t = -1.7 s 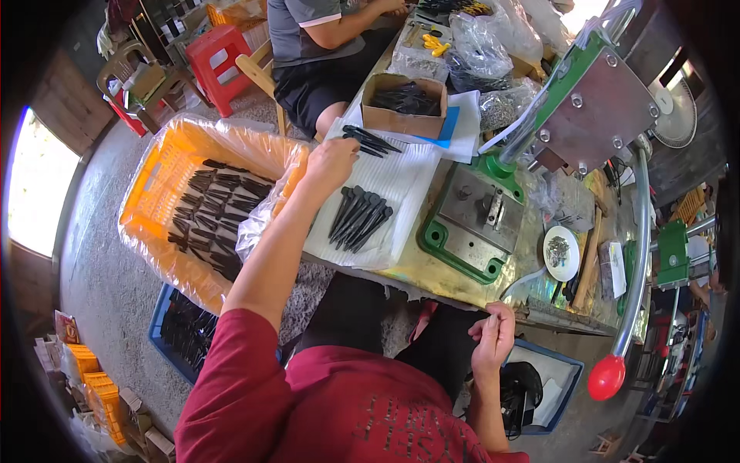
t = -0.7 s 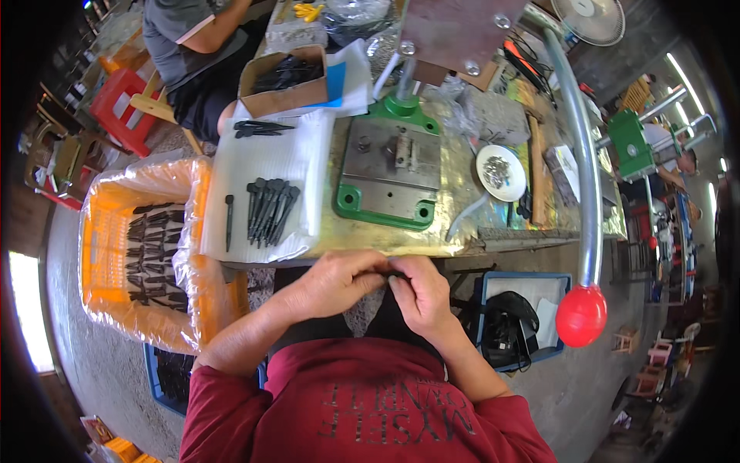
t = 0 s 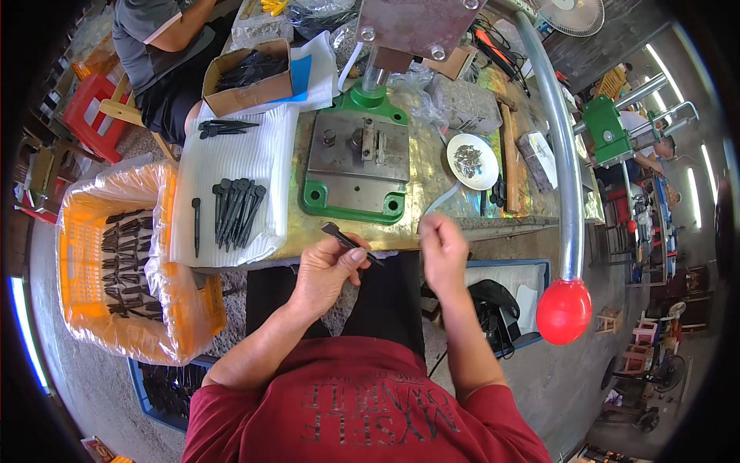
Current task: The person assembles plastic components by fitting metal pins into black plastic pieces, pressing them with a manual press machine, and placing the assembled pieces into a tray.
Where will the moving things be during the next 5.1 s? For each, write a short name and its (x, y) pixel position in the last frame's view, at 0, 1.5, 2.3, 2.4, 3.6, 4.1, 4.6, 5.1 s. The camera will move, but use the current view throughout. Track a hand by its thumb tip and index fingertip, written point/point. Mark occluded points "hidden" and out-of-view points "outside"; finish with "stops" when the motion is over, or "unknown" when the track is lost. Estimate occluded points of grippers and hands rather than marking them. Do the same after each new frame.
black plastic piece with a round head: (351, 244) (346, 260) (347, 262) (347, 262) (358, 254) (354, 258) stops
left hand: (362, 250)/(367, 247) (354, 264)/(358, 263) (356, 267)/(359, 267) (356, 267)/(359, 267) (368, 261)/(371, 261) (364, 265)/(366, 265) stops
right hand: (427, 224)/(425, 222) (446, 184)/(445, 180) (446, 177)/(443, 172) (445, 177)/(442, 172) (441, 185)/(441, 178) (434, 185)/(437, 182) (435, 187)/(436, 182) (439, 181)/(441, 177)

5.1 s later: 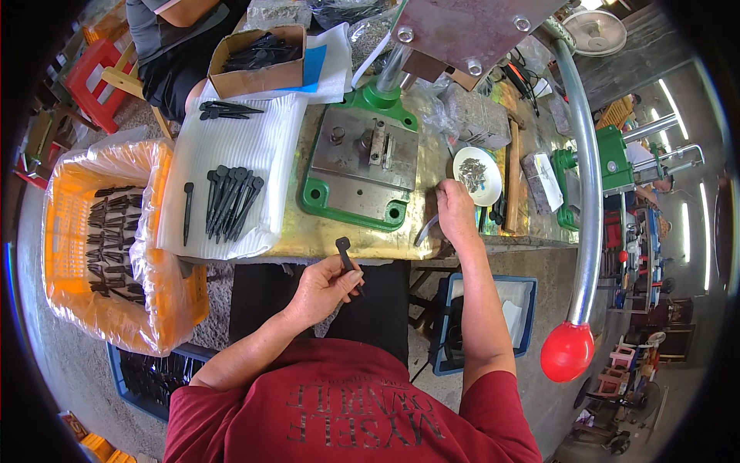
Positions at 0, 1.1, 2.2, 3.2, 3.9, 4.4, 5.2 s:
black plastic piece with a round head: (349, 265) hidden (345, 221) (340, 227) (333, 227) (324, 183) (354, 108)
small metal pin: hidden hidden (398, 241) (374, 258) (369, 252) (360, 212) hidden
right hand: (441, 191)/(443, 186) (438, 193)/(441, 188) (406, 238)/(421, 228) (380, 255)/(397, 248) (376, 246)/(391, 240) (394, 245)/(394, 241) (402, 262)/(400, 261)

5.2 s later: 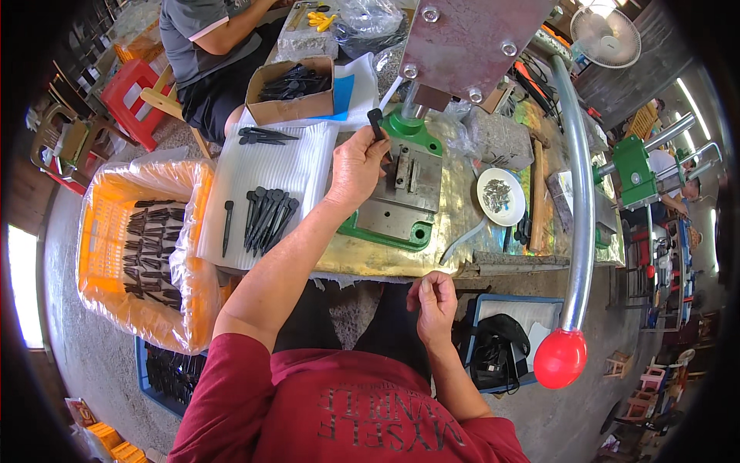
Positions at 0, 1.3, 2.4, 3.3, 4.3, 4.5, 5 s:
black plastic piece with a round head: (380, 135) (402, 147) (403, 149) (370, 129) (309, 176) stops
steel press lever with a red knob: (584, 213) (574, 198) (521, 184) (576, 194) (582, 202) stops
left hand: (387, 143)/(386, 142) (406, 153)/(397, 148) (405, 157)/(401, 147) (378, 131)/(382, 133) (315, 177)/(326, 177) stops
right hand: (427, 280)/(425, 280) (580, 352)/(605, 308) (457, 264)/(466, 268) (534, 405)/(566, 312) (436, 289)/(427, 283) (430, 291)/(420, 284) (422, 292)/(415, 289)

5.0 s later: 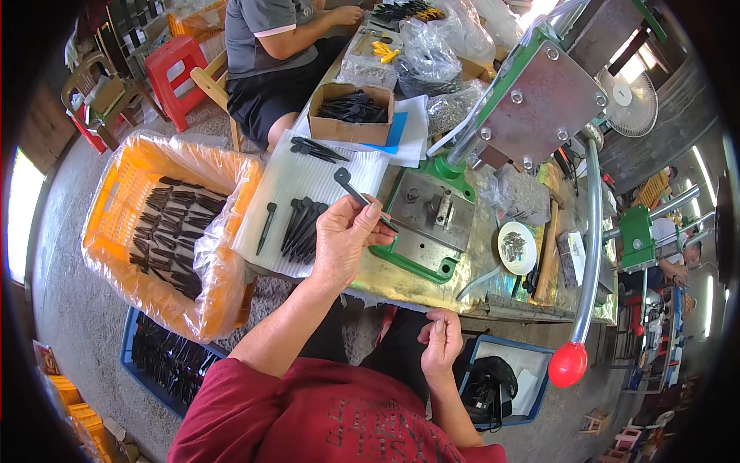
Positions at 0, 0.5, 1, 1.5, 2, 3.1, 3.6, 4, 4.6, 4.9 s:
black plastic piece with a round head: (365, 203) (369, 199) (419, 183) (432, 183) (444, 186) (450, 186) (433, 166) (408, 177) (373, 195) (357, 202)
steel press lever with a red knob: (594, 253) (594, 253) (594, 253) (594, 253) (594, 253) (549, 235) (587, 248) (590, 251) (589, 250) (596, 250)
left hand: (375, 204)/(381, 206) (380, 202)/(384, 201) (424, 189)/(426, 187) (435, 186)/(436, 184) (442, 190)/(439, 187) (446, 194)/(442, 188) (438, 177)/(437, 176) (415, 178)/(420, 180) (381, 197)/(389, 197) (366, 206)/(373, 204)
right hand: (440, 320)/(433, 317) (437, 321)/(430, 318) (435, 324)/(429, 321) (438, 326)/(430, 324) (475, 327)/(470, 320) (486, 310)/(492, 311) (562, 366)/(551, 340) (550, 386)/(571, 335) (572, 354)/(578, 322) (460, 301)/(455, 298)

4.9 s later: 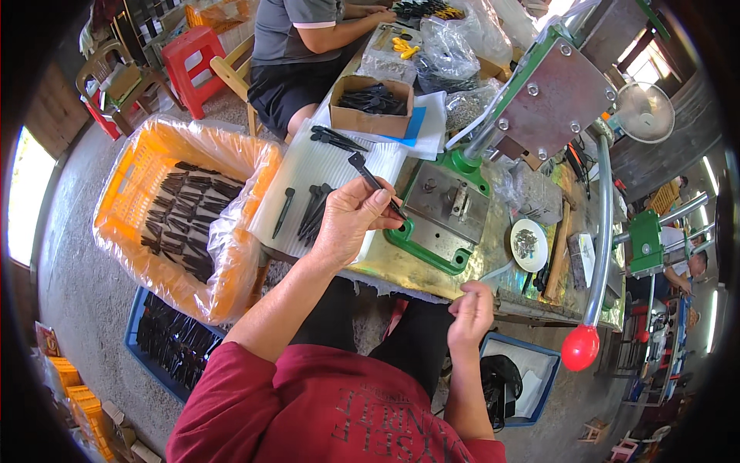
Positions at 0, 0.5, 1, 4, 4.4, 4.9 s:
black plastic piece with a round head: (377, 188) (320, 176) hidden hidden hidden hidden
bunch of black plastic pieces: (313, 212) (313, 212) (332, 211) (307, 190) (295, 185) (327, 202)
left hand: (386, 192)/(392, 190) (330, 193)/(327, 193) (327, 214)/(316, 208) (319, 196)/(310, 178) (318, 190)/(304, 169) (345, 210)/(332, 185)
right hand: (473, 292)/(467, 289) (438, 305)/(434, 304) (428, 314)/(426, 315) (413, 319)/(410, 319) (409, 320)/(407, 320) (408, 283)/(404, 282)

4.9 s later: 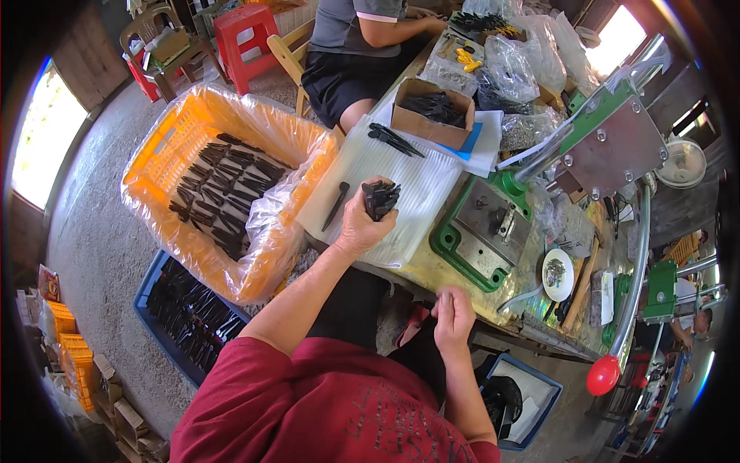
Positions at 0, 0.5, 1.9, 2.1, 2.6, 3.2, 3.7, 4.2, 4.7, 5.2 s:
bunch of black plastic pieces: (379, 200) (390, 215) (236, 224) (176, 238) (142, 293) (183, 315) (185, 324) stops
left hand: (394, 212)/(386, 184) (397, 226)/(396, 197) (262, 233)/(244, 209) (197, 242)/(184, 224) (152, 294)/(144, 287) (184, 323)/(175, 309) (189, 331)/(181, 315) (196, 332)/(178, 315) (198, 342)/(174, 314) (197, 333)/(175, 313)
right hand: (443, 293)/(439, 291) (398, 220)/(406, 201) (403, 241)/(403, 223) (404, 241)/(406, 223) (412, 235)/(411, 217) stops

